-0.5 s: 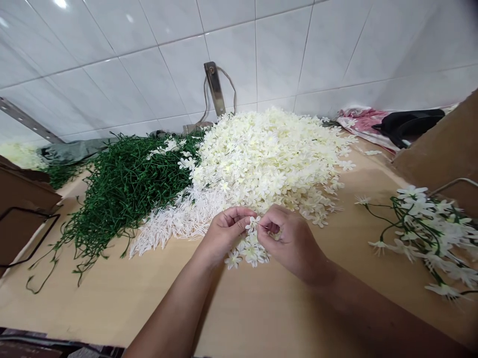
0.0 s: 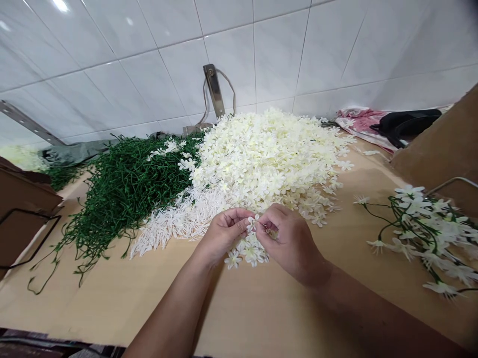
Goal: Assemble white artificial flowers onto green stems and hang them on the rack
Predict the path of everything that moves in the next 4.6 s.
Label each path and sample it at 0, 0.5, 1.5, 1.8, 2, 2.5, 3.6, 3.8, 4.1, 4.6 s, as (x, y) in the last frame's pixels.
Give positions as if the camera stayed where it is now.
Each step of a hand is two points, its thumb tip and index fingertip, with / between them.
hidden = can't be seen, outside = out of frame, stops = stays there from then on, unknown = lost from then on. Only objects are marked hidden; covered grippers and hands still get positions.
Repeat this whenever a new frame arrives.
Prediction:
white artificial flower: (253, 223) (252, 222) (264, 218) (267, 216) (268, 219) (266, 225) (268, 222) (267, 222) (268, 226) (257, 249)
green plastic stem: hidden hidden hidden hidden (164, 203) (125, 185) (106, 163) (101, 169) (141, 178) (247, 207)
left hand: (256, 220)/(253, 217) (260, 223)/(255, 219) (184, 208)/(187, 208) (169, 205)/(169, 199) (167, 203)/(169, 203) (127, 182)/(130, 184) (109, 155)/(108, 156) (104, 155)/(108, 155) (137, 166)/(137, 162) (251, 190)/(251, 189)
right hand: (265, 225)/(266, 234) (264, 223)/(264, 234) (263, 222)/(266, 214) (267, 219)/(268, 214) (268, 223)/(269, 218) (267, 223)/(269, 223) (268, 225)/(269, 220) (268, 226)/(269, 221) (266, 226)/(269, 224) (261, 244)/(263, 246)

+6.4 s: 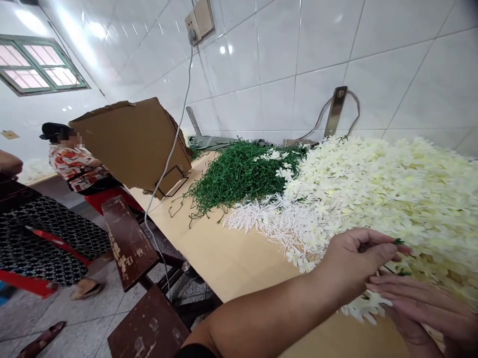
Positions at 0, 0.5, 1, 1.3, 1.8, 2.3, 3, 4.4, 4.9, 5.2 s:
white artificial flower: hidden hidden hidden (318, 207) (375, 246) (399, 261) (397, 262) (400, 267) stops
green plastic stem: (396, 251) (336, 225) (317, 199) (293, 196) (327, 257) (352, 289) (354, 288) (368, 295) stops
left hand: (415, 250)/(393, 250) (312, 194)/(310, 194) (289, 189)/(290, 192) (277, 183)/(278, 186) (345, 224)/(349, 234) (383, 256)/(378, 275) (383, 254)/(377, 271) (399, 259)/(377, 273) stops

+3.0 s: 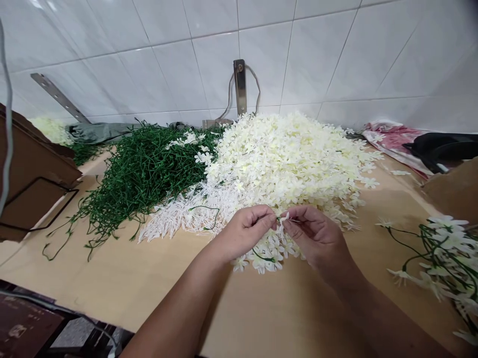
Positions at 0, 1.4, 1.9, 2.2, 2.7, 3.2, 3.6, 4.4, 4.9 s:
green plastic stem: (261, 256) (268, 258) (271, 256) (271, 256) (272, 259) (263, 253) (264, 253) (266, 257) (268, 260)
left hand: (276, 216)/(275, 232) (284, 217)/(274, 234) (284, 215)/(276, 233) (284, 216)/(275, 235) (288, 222)/(278, 239) (278, 212)/(276, 230) (281, 213)/(277, 231) (285, 217)/(280, 235) (286, 220)/(283, 239)
right hand: (283, 222)/(285, 219) (287, 225)/(292, 225) (285, 226)/(292, 225) (286, 228)/(294, 226) (287, 230)/(295, 227) (294, 224)/(285, 213) (289, 225)/(287, 216) (287, 226)/(291, 224) (290, 228)/(294, 227)

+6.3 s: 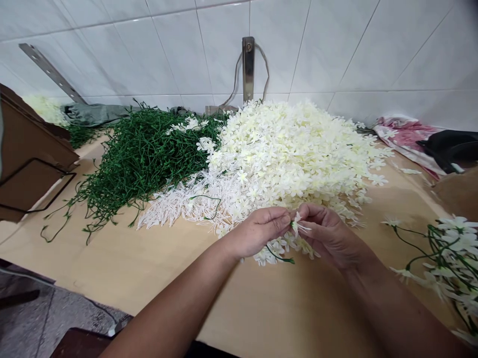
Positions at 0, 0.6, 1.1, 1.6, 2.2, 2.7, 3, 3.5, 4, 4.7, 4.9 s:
white artificial flower: (297, 225) (292, 217) (232, 250) (156, 293) (47, 354) (137, 294) (175, 266) (194, 224) hidden hidden hidden
green plastic stem: (276, 256) (279, 251) (269, 222) (244, 239) (61, 299) (118, 299) (149, 275) (177, 232) (171, 219) (163, 201) (172, 199)
white plastic stamen: hidden hidden hidden hidden hidden (182, 190) (201, 176) (221, 176) (205, 176) (184, 196) (191, 200)
left hand: (300, 219)/(283, 235) (296, 212)/(281, 230) (266, 190)/(268, 206) (227, 265)/(245, 234) (62, 294)/(74, 294) (118, 255)/(142, 254) (149, 231)/(163, 235) (185, 206)/(184, 206) unknown
right hand: (296, 225)/(303, 223) (291, 218)/(299, 218) (271, 230)/(272, 227) (232, 255)/(237, 251) (172, 227)/(161, 229) (182, 193)/(186, 193) (200, 175)/(204, 175) (220, 174)/(223, 173) (205, 180)/(205, 177) (181, 199)/(186, 198) (187, 200)/(194, 201)

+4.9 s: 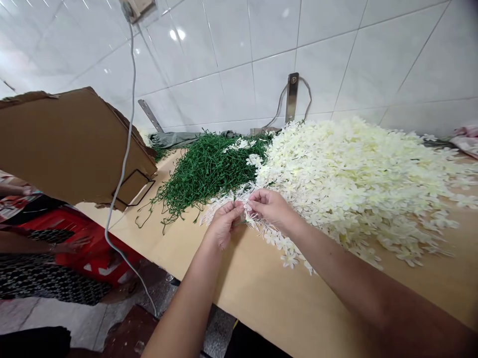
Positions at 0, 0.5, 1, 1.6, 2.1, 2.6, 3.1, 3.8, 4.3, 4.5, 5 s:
white artificial flower: hidden hidden hidden (328, 252) (336, 257) (339, 256) (336, 254) (335, 255) (340, 257) (341, 260) (345, 264)
green plastic stem: (235, 201) (258, 213) (294, 226) (310, 234) (312, 242) (313, 243) (311, 243) (309, 244) (315, 247) (316, 250) (318, 253)
white artificial flower: (246, 207) (273, 206) (315, 211) (332, 216) (334, 221) (330, 221) (327, 224) (326, 224) (328, 227) (329, 228) (344, 225)
white plastic stamen: (249, 203) (276, 203) (342, 211) (347, 219) (337, 223) (332, 222) (332, 224) (332, 225) (332, 227) (334, 226) (355, 228)
left hand: (248, 206)/(241, 209) (279, 205)/(267, 206) (319, 210)/(304, 209) (336, 214)/(318, 214) (337, 219)/(325, 220) (343, 220)/(327, 221) (338, 220)/(322, 223) (335, 221)/(318, 223) (343, 223)/(324, 225) (344, 223)/(325, 229) (335, 218)/(322, 236)
right hand: (246, 203)/(252, 203) (275, 208)/(278, 208) (344, 214)/(343, 217) (361, 226)/(355, 230) (348, 229)/(345, 235) (341, 227)/(338, 231) (333, 229)/(331, 224) (332, 230)/(332, 228) (333, 233)/(333, 233) (336, 231)/(336, 231) (346, 227)/(347, 228)

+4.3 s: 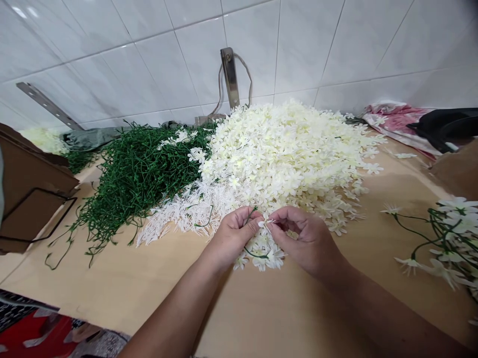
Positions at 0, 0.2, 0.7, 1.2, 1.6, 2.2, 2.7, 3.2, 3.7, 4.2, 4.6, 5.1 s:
white artificial flower: (274, 258) (274, 260) (278, 264) (273, 270) (276, 256) (275, 255) (275, 256) (276, 255) (275, 258) (274, 256) (277, 259) (280, 255)
green plastic stem: (250, 253) (252, 255) (254, 258) (251, 262) (255, 257) (255, 255) (255, 256) (256, 255) (255, 257) (256, 256) (257, 258) (260, 253)
white artificial flower: (264, 224) (267, 224) (277, 220) (277, 223) (272, 225) (269, 228) (269, 229) (270, 228) (269, 230) (267, 230) (269, 224) (265, 227)
white plastic stamen: (270, 222) (271, 221) (286, 221) (285, 224) (279, 228) (277, 230) (276, 232) (275, 232) (274, 234) (272, 234) (273, 227) hidden
left hand: (273, 220)/(262, 222) (274, 220)/(263, 226) (267, 215)/(261, 235) (268, 218)/(265, 239) (270, 222)/(265, 238) (268, 221)/(264, 239) (269, 225)/(262, 241) (271, 225)/(264, 240) (270, 223)/(259, 241) (272, 225)/(260, 243) (269, 216)/(259, 236) (270, 221)/(258, 235)
right hand: (271, 228)/(271, 228) (272, 226)/(273, 226) (278, 223)/(280, 222) (275, 222)/(280, 222) (272, 224)/(277, 226) (270, 230)/(276, 229) (267, 234)/(277, 231) (264, 235)/(275, 232) (266, 233)/(275, 230) (264, 237)/(275, 233) (269, 226)/(274, 228) (263, 229)/(276, 228)

